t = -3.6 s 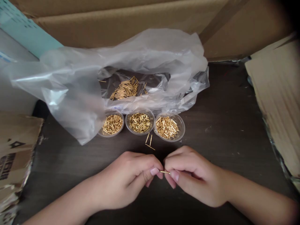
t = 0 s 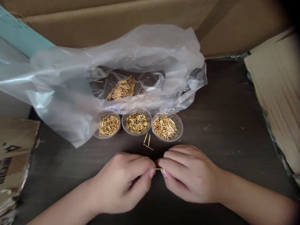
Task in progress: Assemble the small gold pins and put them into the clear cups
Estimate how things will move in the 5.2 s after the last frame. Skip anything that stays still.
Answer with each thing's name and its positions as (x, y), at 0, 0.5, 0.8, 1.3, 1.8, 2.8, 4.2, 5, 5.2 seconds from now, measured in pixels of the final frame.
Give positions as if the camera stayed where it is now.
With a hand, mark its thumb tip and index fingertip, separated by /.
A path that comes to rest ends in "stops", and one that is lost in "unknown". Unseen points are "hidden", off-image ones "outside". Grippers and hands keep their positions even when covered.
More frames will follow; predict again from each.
small gold pin: (158, 169) (159, 173) (160, 174) (160, 175) (161, 175) (162, 176) hidden hidden hidden
left hand: (151, 171)/(153, 181) (152, 174)/(153, 186) (153, 175)/(153, 185) (150, 176)/(150, 189) (150, 177)/(159, 181) (152, 180)/(160, 187) (154, 179)/(149, 192) (153, 170)/(155, 178) (152, 171)/(154, 179)
right hand: (164, 169)/(161, 171) (167, 175)/(170, 180) (167, 174)/(172, 181) (168, 175)/(171, 183) (169, 175)/(170, 184) (173, 176)/(174, 187) (165, 176)/(168, 184) (161, 169)/(166, 175) (160, 169)/(167, 175)

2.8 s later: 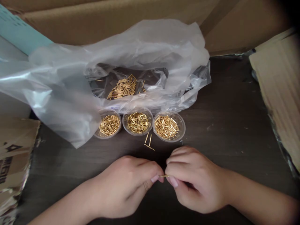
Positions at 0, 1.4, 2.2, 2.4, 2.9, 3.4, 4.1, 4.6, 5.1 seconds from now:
small gold pin: (164, 176) hidden hidden hidden hidden hidden (156, 164) (158, 160) (159, 164)
left hand: (153, 180)/(161, 187) (155, 179)/(150, 192) (154, 170)/(157, 179) (153, 172)/(155, 180) (160, 167)/(151, 190) (155, 157)/(146, 181) (156, 163)/(158, 171) (154, 159)/(156, 169) (151, 168)/(156, 178)
right hand: (174, 177)/(176, 188) (167, 177)/(169, 184) (162, 169)/(167, 175) (161, 169)/(168, 176) (164, 173)/(154, 164) (159, 163)/(152, 149) (158, 165)/(158, 162) (163, 163)/(164, 169) (167, 165)/(167, 174)

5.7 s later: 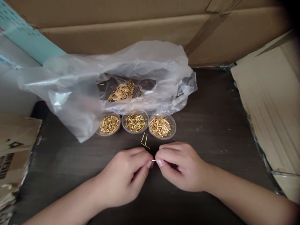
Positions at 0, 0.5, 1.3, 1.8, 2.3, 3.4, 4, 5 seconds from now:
small gold pin: (154, 160) (154, 161) (155, 165) (156, 166) (155, 161) (153, 162) (152, 157) (154, 163)
left hand: (148, 164)/(149, 174) (149, 165)/(148, 177) (151, 167)/(149, 178) (155, 162)/(146, 183) (153, 157)/(145, 180) (151, 157)/(145, 181) (148, 159)/(153, 169) (150, 163)/(151, 172)
right hand: (159, 159)/(162, 169) (159, 160)/(163, 170) (160, 165)/(165, 177) (162, 169)/(160, 176) (159, 166)/(159, 174) (159, 168)/(157, 178) (159, 159)/(157, 167) (161, 166)/(167, 177)

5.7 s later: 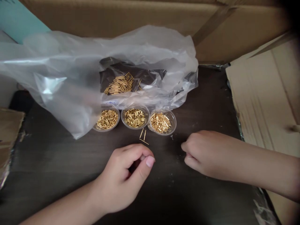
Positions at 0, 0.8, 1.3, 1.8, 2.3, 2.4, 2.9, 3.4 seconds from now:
small gold pin: (166, 157) (180, 154) (156, 163) (157, 167) (157, 171) (157, 171) (153, 159) (155, 163)
left hand: (152, 158)/(153, 165) (152, 160)/(156, 161) (153, 166)/(157, 165) (153, 172)/(156, 174) (158, 176)/(157, 175) (159, 176)/(158, 176) (150, 160)/(155, 162) (152, 165)/(155, 168)
right hand: (188, 153)/(196, 159) (184, 157)/(197, 169) (164, 165)/(163, 177) (111, 118)/(112, 124) (113, 120)/(112, 128) (114, 119)/(115, 128) (164, 160)/(157, 161) (161, 163)/(155, 162)

